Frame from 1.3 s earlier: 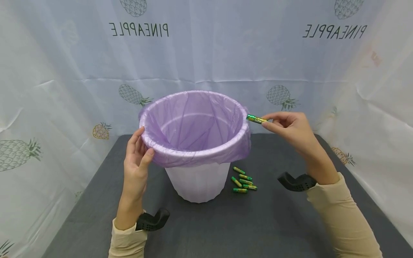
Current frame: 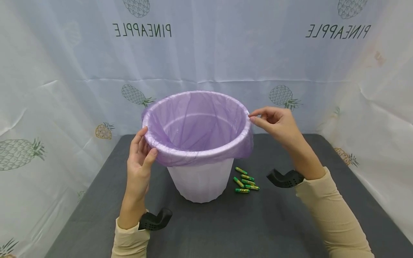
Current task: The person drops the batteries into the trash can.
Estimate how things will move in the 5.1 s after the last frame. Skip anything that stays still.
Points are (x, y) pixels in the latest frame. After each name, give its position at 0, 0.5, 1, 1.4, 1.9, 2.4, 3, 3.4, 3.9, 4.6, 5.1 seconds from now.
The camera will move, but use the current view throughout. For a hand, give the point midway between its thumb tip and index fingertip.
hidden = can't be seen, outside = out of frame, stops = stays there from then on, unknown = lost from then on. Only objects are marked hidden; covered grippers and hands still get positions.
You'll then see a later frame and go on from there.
green and yellow battery: (252, 187) (252, 187) (252, 187) (252, 187) (252, 187) (252, 187) (252, 187) (252, 187) (252, 186) (253, 181) (255, 174)
right hand: (252, 119) (257, 130) (259, 147) (259, 158) (260, 172) (261, 184) (259, 190) (259, 192) (259, 190) (260, 185) (262, 178)

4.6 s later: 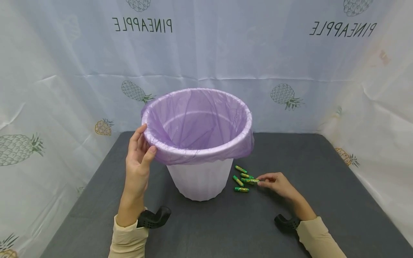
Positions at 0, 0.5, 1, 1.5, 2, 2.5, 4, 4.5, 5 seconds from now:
green and yellow battery: (253, 181) (255, 174) (257, 166) (261, 155) (265, 145) (267, 137) (246, 120) (241, 123) (239, 130)
right hand: (259, 184) (262, 177) (264, 169) (270, 159) (274, 149) (277, 140) (257, 121) (250, 120) (247, 120)

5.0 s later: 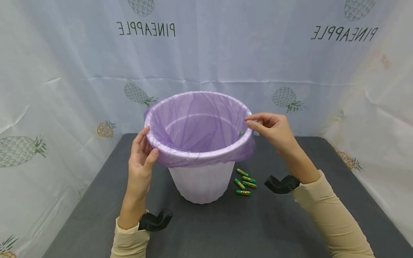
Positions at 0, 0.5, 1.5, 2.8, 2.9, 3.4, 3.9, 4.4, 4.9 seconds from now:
right hand: (248, 123) (259, 125) (260, 153) (253, 181) (252, 182) (252, 190) (250, 194) stops

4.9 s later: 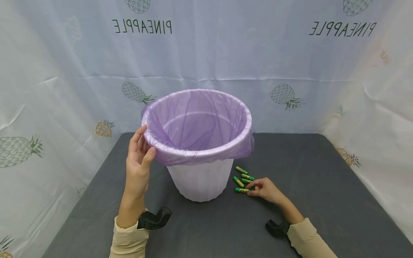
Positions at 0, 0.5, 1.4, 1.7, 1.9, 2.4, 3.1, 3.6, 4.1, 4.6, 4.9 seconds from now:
green and yellow battery: (242, 190) (242, 190) (248, 178) (249, 176) (250, 172) (256, 162) (262, 153) (267, 145) (268, 133) (263, 124) (255, 122)
right hand: (248, 194) (248, 193) (253, 181) (255, 179) (256, 176) (264, 166) (271, 156) (276, 149) (277, 137) (272, 128) (264, 126)

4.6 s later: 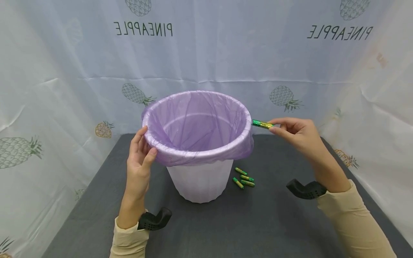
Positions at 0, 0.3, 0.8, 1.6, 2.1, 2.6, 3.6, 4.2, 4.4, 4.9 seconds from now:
green and yellow battery: (263, 125) (255, 123) (244, 120) (237, 136) hidden hidden hidden hidden hidden hidden
right hand: (271, 129) (263, 127) (253, 124) (246, 125) (257, 131) (258, 147) (255, 157) (252, 163) (249, 166) (247, 171)

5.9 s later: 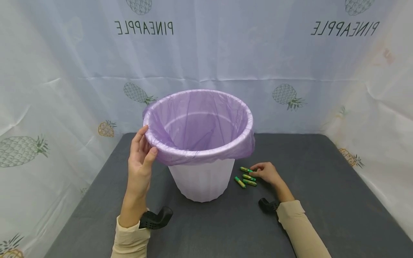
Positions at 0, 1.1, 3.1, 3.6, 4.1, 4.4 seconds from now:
green and yellow battery: (247, 170) (249, 164) (266, 130) (266, 121) (251, 122) (244, 122)
right hand: (251, 173) (254, 167) (273, 134) (274, 125) (260, 125) (253, 126)

